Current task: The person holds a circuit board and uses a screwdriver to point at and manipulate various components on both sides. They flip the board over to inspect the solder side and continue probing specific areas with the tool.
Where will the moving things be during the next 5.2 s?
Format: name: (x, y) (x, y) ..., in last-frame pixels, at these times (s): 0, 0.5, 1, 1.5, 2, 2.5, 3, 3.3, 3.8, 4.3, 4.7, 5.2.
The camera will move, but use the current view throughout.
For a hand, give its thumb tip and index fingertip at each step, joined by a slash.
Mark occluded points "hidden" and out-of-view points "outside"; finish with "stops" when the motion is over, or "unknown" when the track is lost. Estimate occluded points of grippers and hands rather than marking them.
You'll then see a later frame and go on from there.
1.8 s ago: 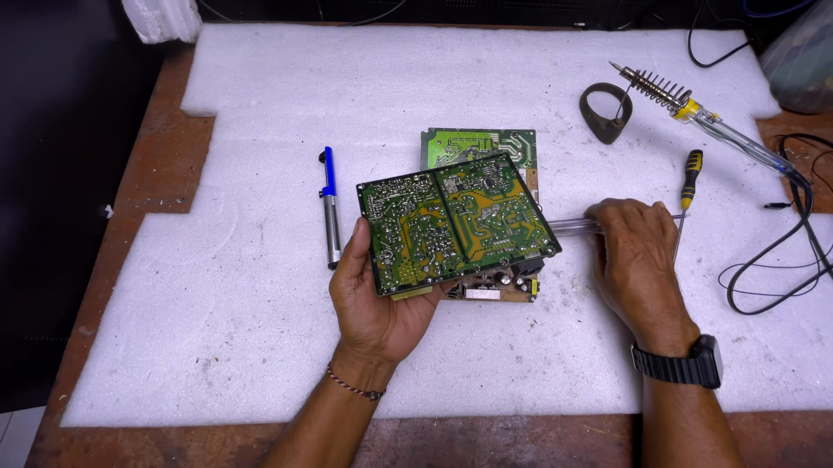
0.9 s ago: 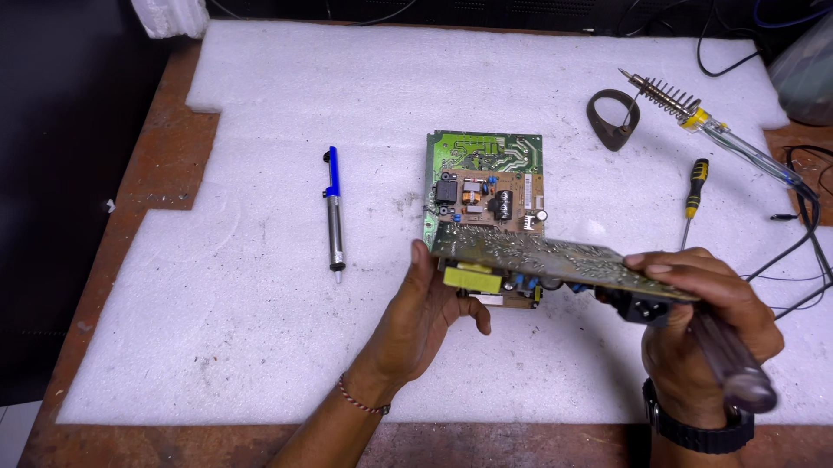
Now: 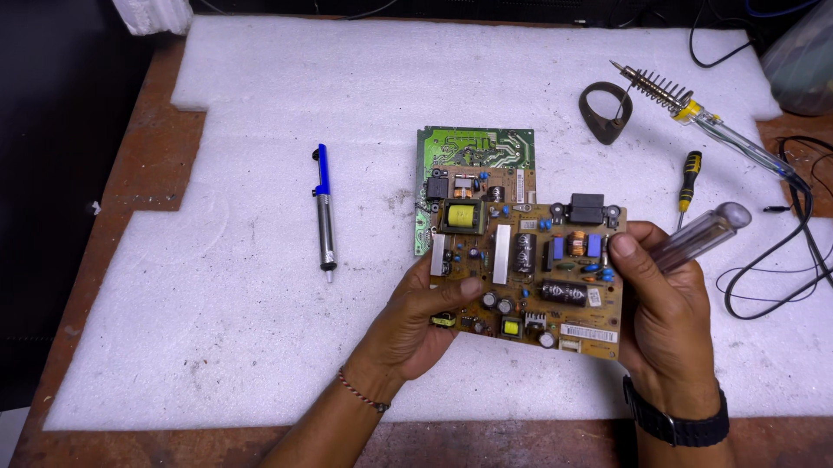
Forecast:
brown power supply circuit board with green underside: (527, 276) (506, 253) (488, 241) (478, 233) (473, 230) (450, 210) (419, 201) (421, 201) (415, 196) (398, 191) (393, 187) (423, 214)
clear-handled screwdriver with red collar: (670, 252) (674, 258) (667, 242) (691, 254) (698, 258) (670, 255) (585, 277) (585, 275) (567, 277) (560, 275) (559, 267) (656, 232)
left hand: (481, 288)/(474, 249) (476, 273)/(468, 240) (462, 261)/(455, 228) (453, 257)/(436, 220) (453, 259)/(433, 221) (419, 243)/(400, 211) (412, 249)/(401, 201) (417, 253)/(399, 209) (412, 249)/(383, 204) (409, 249)/(376, 190) (409, 249)/(369, 185) (436, 257)/(429, 218)
right hand: (618, 240)/(608, 239) (626, 245)/(627, 229) (659, 245)/(652, 213) (709, 265)/(707, 213) (753, 278)/(780, 238) (686, 281)/(739, 263) (593, 304)/(630, 285) (594, 301)/(632, 283) (553, 321)/(599, 293) (553, 301)/(589, 278) (558, 294)/(591, 271) (680, 268)/(680, 229)

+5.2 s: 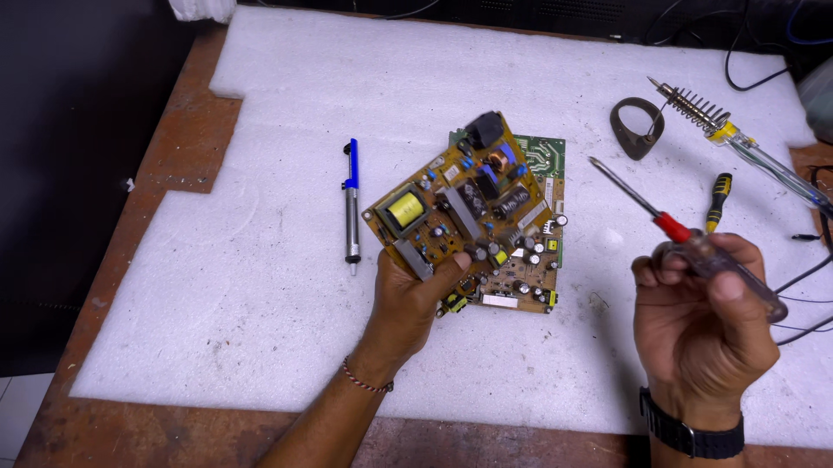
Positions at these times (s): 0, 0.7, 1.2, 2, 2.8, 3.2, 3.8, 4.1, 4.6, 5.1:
brown power supply circuit board with green underside: (458, 212) (484, 234) (484, 218) (521, 259) (523, 262) (523, 262) (521, 262) (527, 269) (528, 274) (521, 259)
clear-handled screwdriver with red collar: (692, 246) (659, 288) (579, 329) (597, 305) (585, 287) (586, 285) (579, 281) (585, 291) (585, 291) (576, 295)
left hand: (468, 255)/(463, 217) (493, 278)/(470, 230) (441, 257)/(463, 210) (433, 232)/(475, 218) (446, 238)/(471, 233) (447, 238)/(471, 231) (443, 241)/(476, 236) (453, 248)/(482, 237) (459, 250)/(492, 244) (436, 236)/(469, 227)
right hand: (716, 283)/(717, 244) (722, 315)/(698, 283) (594, 375)/(609, 336) (639, 316)/(687, 292) (626, 304)/(682, 278) (637, 301)/(674, 273) (664, 297)/(655, 264) (643, 319)/(651, 280) (636, 312)/(639, 280) (634, 316)/(640, 282)

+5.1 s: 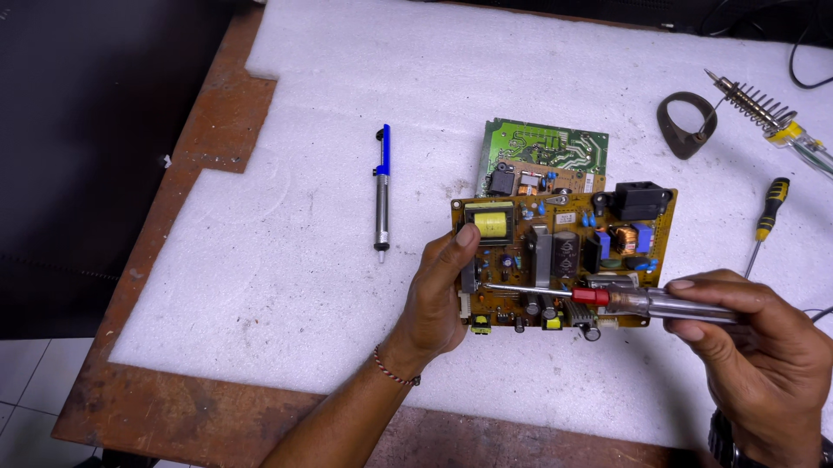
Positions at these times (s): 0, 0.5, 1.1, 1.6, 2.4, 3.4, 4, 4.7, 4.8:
brown power supply circuit board with green underside: (560, 259) (560, 261) (560, 262) (559, 264) (561, 270) (527, 224) (490, 176) (450, 179) (450, 180)
clear-handled screwdriver with red collar: (614, 299) (621, 301) (616, 300) (608, 311) (605, 312) (772, 244) (585, 275) (540, 293) (539, 292)
left hand: (472, 230)/(506, 223) (471, 235)/(498, 223) (473, 234)/(502, 222) (481, 236)/(515, 230) (490, 245)/(508, 261) (444, 213)/(474, 194) (484, 247)/(449, 181) (433, 208)/(409, 167) (436, 208)/(408, 166)
right hand: (678, 325)/(687, 291) (684, 327)/(693, 293) (678, 328)/(685, 292) (652, 347)/(657, 310) (649, 333)/(635, 301) (798, 285)/(772, 258) (601, 317)/(588, 291) (579, 334)/(559, 300) (577, 333)/(557, 299)

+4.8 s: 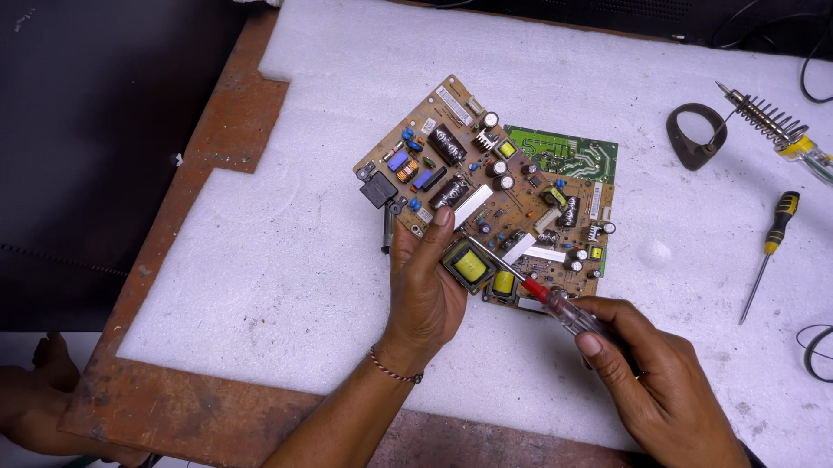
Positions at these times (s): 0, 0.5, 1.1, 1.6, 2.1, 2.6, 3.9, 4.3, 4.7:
brown power supply circuit board with green underside: (462, 185) (461, 184) (465, 185) (461, 183) (471, 185) (469, 189) (586, 281) (591, 288) (590, 341)
clear-handled screwdriver with red collar: (548, 299) (544, 298) (541, 302) (537, 308) (536, 313) (538, 313) (627, 364) (658, 373) (717, 357)
left hand: (447, 212)/(421, 169) (445, 212)/(429, 171) (457, 218)/(441, 176) (456, 220)/(446, 184) (466, 218)/(455, 182) (468, 225)/(456, 186) (545, 293)/(562, 285) (554, 296)/(573, 280) (563, 329)/(580, 328)
right hand: (586, 340)/(566, 306) (581, 333)/(551, 311) (541, 328)/(545, 286) (530, 336)/(531, 290) (545, 340)/(520, 306) (542, 339)/(531, 292) (616, 305)/(624, 296) (629, 317)/(638, 309) (667, 312)/(673, 290)

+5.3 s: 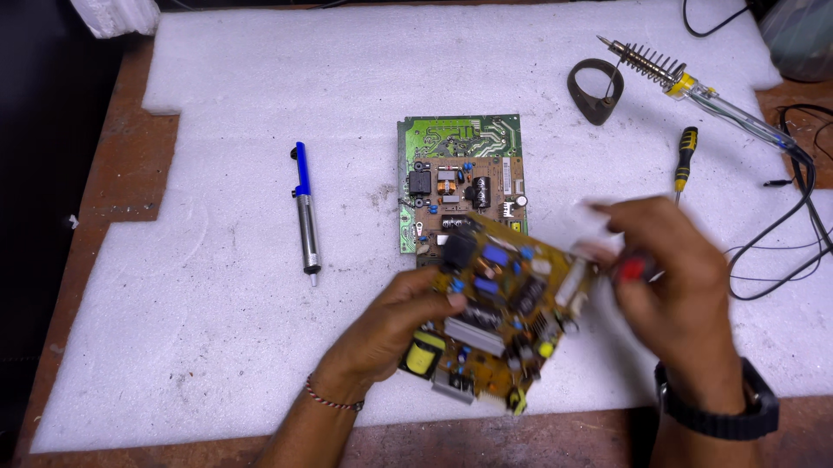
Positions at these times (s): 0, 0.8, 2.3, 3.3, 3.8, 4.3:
brown power supply circuit board with green underside: (495, 312) (453, 245) (464, 254) (462, 259) stops
clear-handled screwdriver with red collar: (634, 269) (531, 242) stops
black and yellow screwdriver: (679, 186) (677, 188) (502, 139) (527, 140) (529, 137) (525, 133)
left hand: (462, 303)/(479, 293) (432, 276)/(425, 219) (435, 256)/(431, 229) (480, 195)/(478, 198) (486, 193)/(487, 184) (493, 192)/(497, 191)
right hand: (631, 265)/(594, 218) (652, 235)/(661, 241) (548, 192)/(534, 191) (502, 200)/(505, 201) (501, 206)/(505, 197) (503, 194)/(513, 197)

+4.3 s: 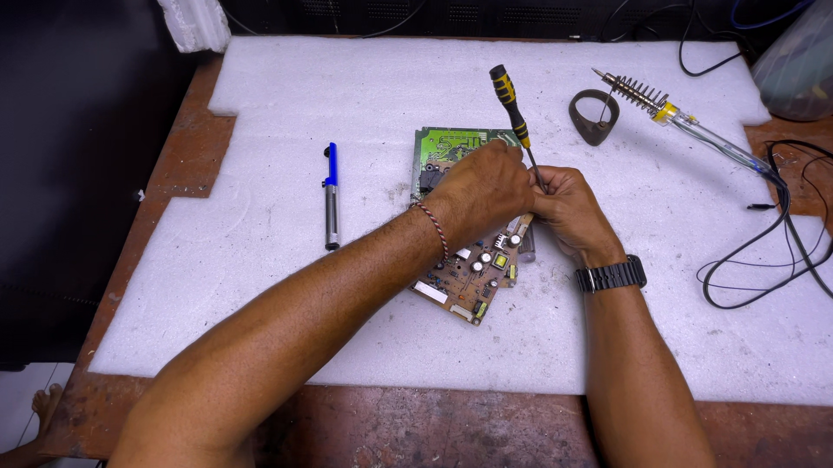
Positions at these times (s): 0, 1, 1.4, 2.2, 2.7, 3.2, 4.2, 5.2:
black and yellow screwdriver: (526, 143) (478, 155) (476, 150) (475, 153) (475, 148) (506, 127) (506, 145) (508, 144)
left hand: (495, 191)/(499, 191) (475, 215)/(474, 180) (473, 216)/(469, 187) (470, 216)/(475, 194) (467, 217)/(474, 192) (408, 217)/(423, 205) (417, 220)/(435, 222) (430, 232)/(444, 221)
right hand: (503, 192)/(512, 196) (478, 200)/(492, 196) (474, 200)/(484, 198) (472, 204)/(477, 195) (470, 200)/(475, 192) (522, 151)/(508, 162) (506, 165)/(509, 174) (514, 158)/(507, 166)

